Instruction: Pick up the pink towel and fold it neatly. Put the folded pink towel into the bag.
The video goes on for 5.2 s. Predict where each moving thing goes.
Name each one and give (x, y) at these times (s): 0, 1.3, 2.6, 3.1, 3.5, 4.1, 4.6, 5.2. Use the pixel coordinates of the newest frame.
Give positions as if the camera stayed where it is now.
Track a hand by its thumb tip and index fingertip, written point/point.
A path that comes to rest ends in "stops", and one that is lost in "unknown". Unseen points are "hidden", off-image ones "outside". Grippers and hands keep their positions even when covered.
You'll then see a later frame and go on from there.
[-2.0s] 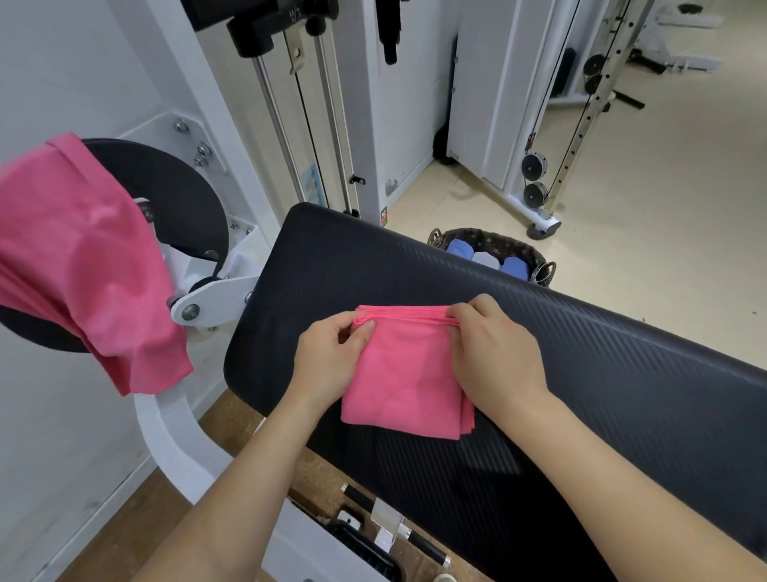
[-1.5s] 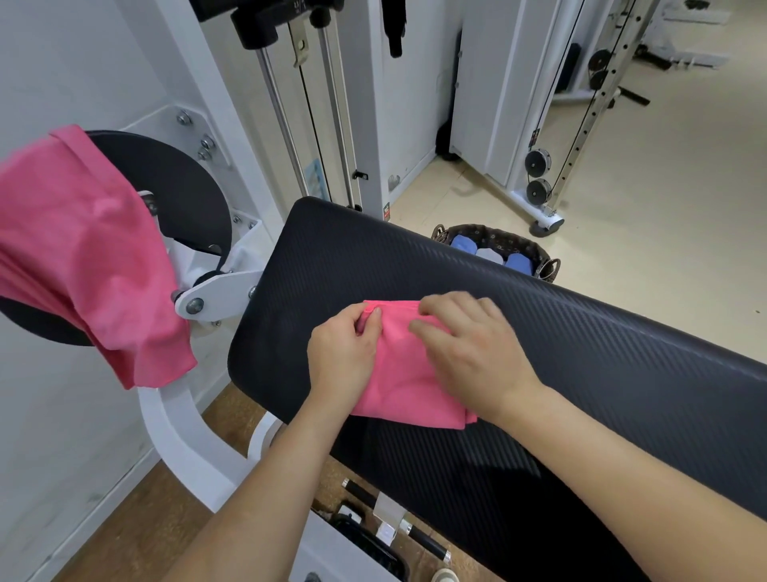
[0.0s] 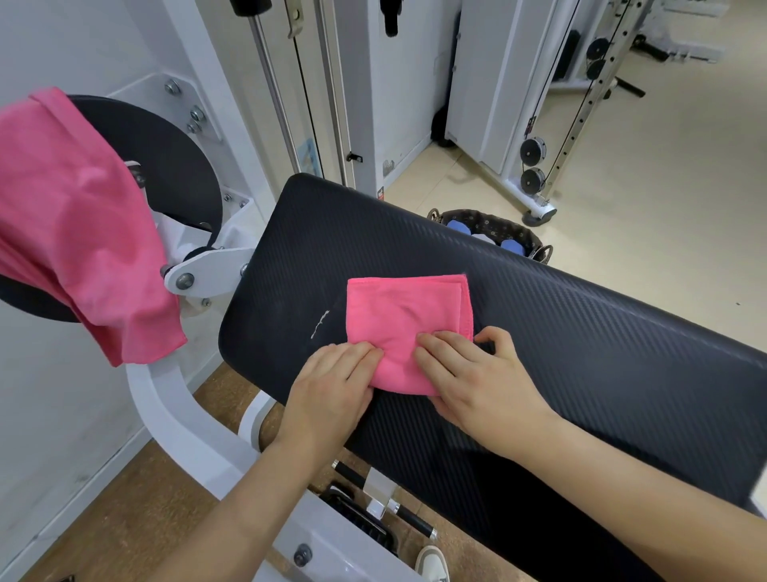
pink towel: (407, 334) (418, 392) outside outside outside outside outside (676, 148)
left hand: (367, 381)/(375, 353) (394, 393)/(387, 382) outside outside outside outside outside (649, 161)/(633, 163)
right hand: (434, 386)/(426, 351) (451, 375)/(457, 361) outside outside outside outside outside (647, 167)/(638, 166)

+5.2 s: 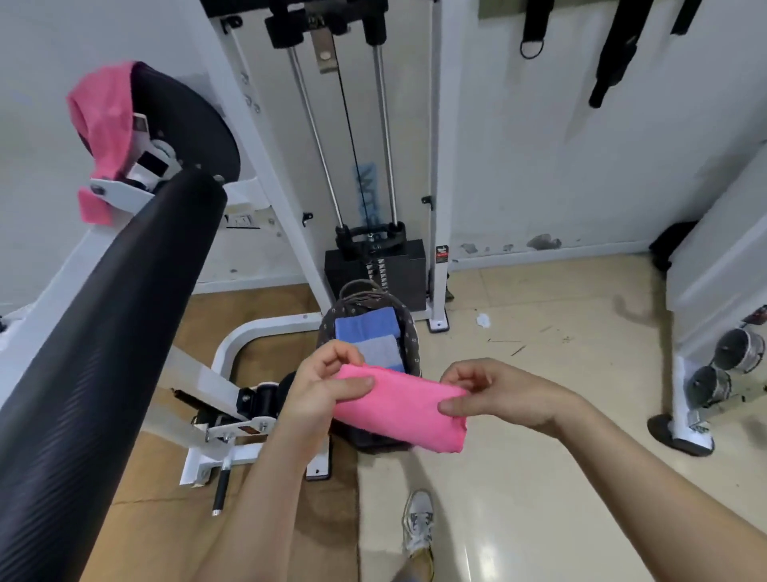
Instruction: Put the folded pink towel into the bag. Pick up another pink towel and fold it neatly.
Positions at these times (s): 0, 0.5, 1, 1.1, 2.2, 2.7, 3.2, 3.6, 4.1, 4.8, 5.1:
pink towel: (399, 407) (369, 337) (367, 344) (371, 345) (375, 332) (368, 334) stops
left hand: (377, 390)/(362, 373) (341, 320)/(341, 315) (341, 343)/(344, 326) (351, 348)/(355, 334) (350, 324)/(354, 317) (463, 194)/(491, 183) outside outside (379, 180)/(400, 158) unknown
right hand: (441, 413)/(443, 404) (387, 314)/(383, 309) (391, 353)/(380, 332) (386, 355)/(379, 335) (406, 295)/(399, 295) (617, 155)/(603, 155) outside outside (464, 130)/(414, 85) unknown

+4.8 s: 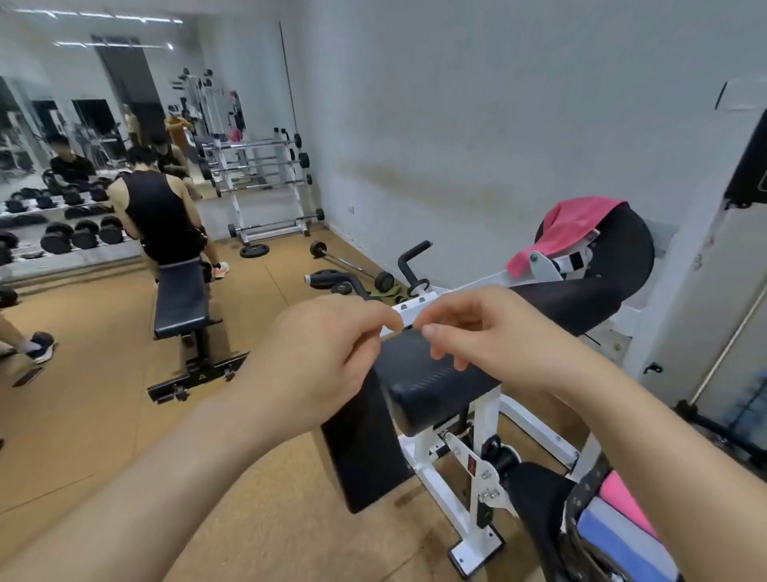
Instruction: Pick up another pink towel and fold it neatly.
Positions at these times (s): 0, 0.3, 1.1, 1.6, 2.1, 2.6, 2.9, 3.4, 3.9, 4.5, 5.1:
pink towel: (567, 228) (567, 228) (567, 228) (567, 228) (567, 228) (561, 235) (524, 225) (408, 240) (362, 225) (369, 288) (449, 326)
left hand: (377, 326)/(404, 322) (281, 276)/(306, 278) (343, 255)/(361, 257) (397, 231)/(414, 224) (474, 260)/(496, 255) (502, 251)/(511, 251) (472, 224)/(473, 224) (394, 188)/(392, 196) (341, 126)/(341, 143) (400, 188)/(397, 199) (514, 212)/(519, 212)
right hand: (424, 328)/(411, 329) (304, 293)/(306, 297) (372, 252)/(385, 240) (417, 232)/(432, 238) (488, 246)/(506, 246) (509, 249)/(519, 252) (496, 226)/(496, 229) (417, 196)/(414, 196) (317, 175)/(330, 185) (319, 244)/(326, 249) (440, 281)/(432, 295)

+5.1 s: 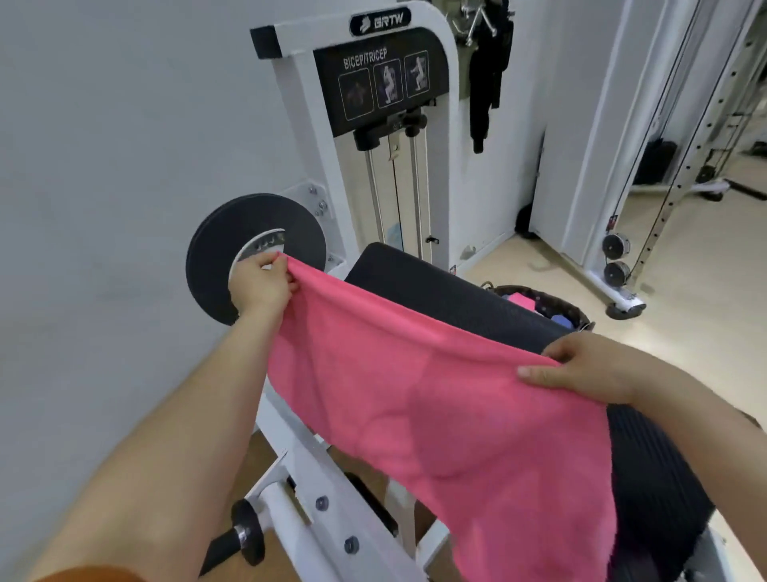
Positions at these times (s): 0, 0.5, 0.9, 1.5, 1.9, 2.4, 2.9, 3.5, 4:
pink towel: (449, 420) (448, 386) (409, 365) (403, 343) (404, 342) (383, 328) (413, 354) (436, 372) (449, 388)
left hand: (280, 259)/(287, 253) (366, 262)/(363, 247) (316, 339)/(317, 324) (297, 332)/(296, 334) (292, 337)/(296, 325) (367, 344)/(345, 299) (387, 373)/(393, 353) (568, 581)/(556, 518) (543, 503)/(556, 518)
right hand: (513, 370)/(539, 390) (487, 306)/(495, 289) (371, 257)/(380, 252) (380, 246)/(382, 247) (372, 239)/(386, 247) (359, 295)/(358, 280) (404, 323)/(396, 294) (569, 421)/(578, 378) (553, 371)/(573, 384)

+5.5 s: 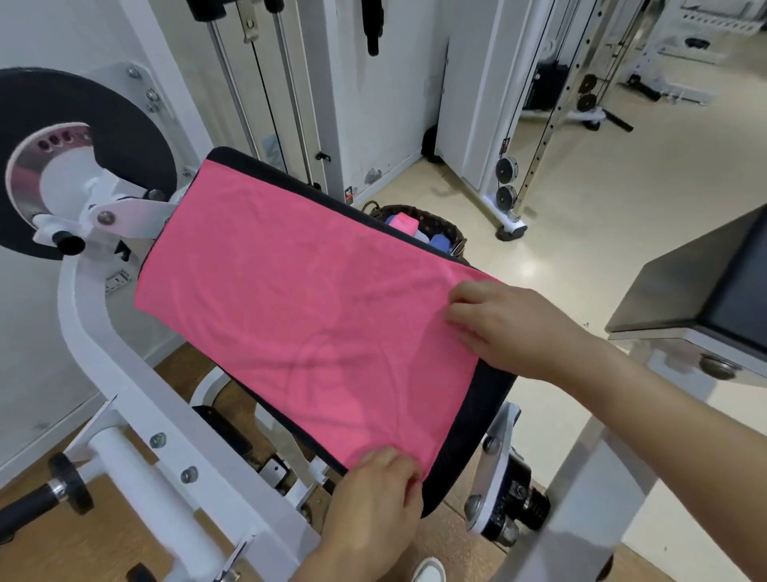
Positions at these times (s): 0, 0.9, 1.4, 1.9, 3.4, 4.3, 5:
pink towel: (318, 314) (250, 282) (208, 268) (232, 266) (210, 279) (295, 284) (283, 280)
left hand: (417, 487)/(424, 487) (208, 364)/(207, 357) (101, 302)/(109, 298) (149, 301)/(142, 300) (147, 142)/(162, 148) (271, 165)/(273, 169) (251, 180)/(249, 170)
right hand: (461, 332)/(451, 321) (361, 206)/(343, 212) (209, 146)/(208, 155) (209, 169)/(208, 176) (354, 248)/(341, 250) (416, 233)/(411, 240) (367, 258)/(376, 230)

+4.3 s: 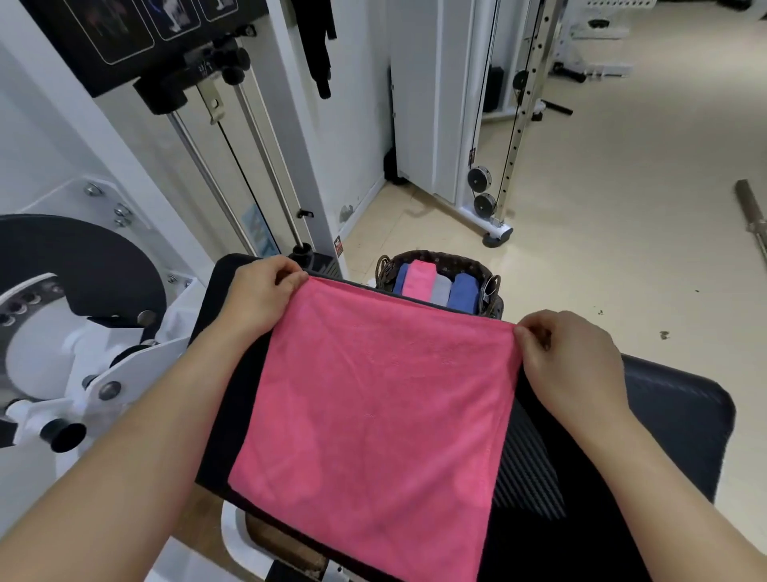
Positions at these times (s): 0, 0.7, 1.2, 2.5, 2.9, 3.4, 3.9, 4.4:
pink towel: (383, 420) (374, 425) (383, 408) (374, 439) (378, 404) (381, 389) stops
left hand: (305, 272)/(306, 275) (290, 300)/(284, 287) (245, 475)/(249, 466) (219, 500)/(230, 495) (259, 348)/(267, 342) (264, 326)/(268, 320) (339, 422)/(331, 361) (326, 447)/(325, 411)
right hand: (522, 326)/(513, 332) (482, 377)/(481, 337) outside/(431, 563) (473, 553)/(473, 567) (496, 367)/(485, 367) (505, 346)/(501, 339) (434, 450)/(425, 373) (476, 480)/(458, 422)

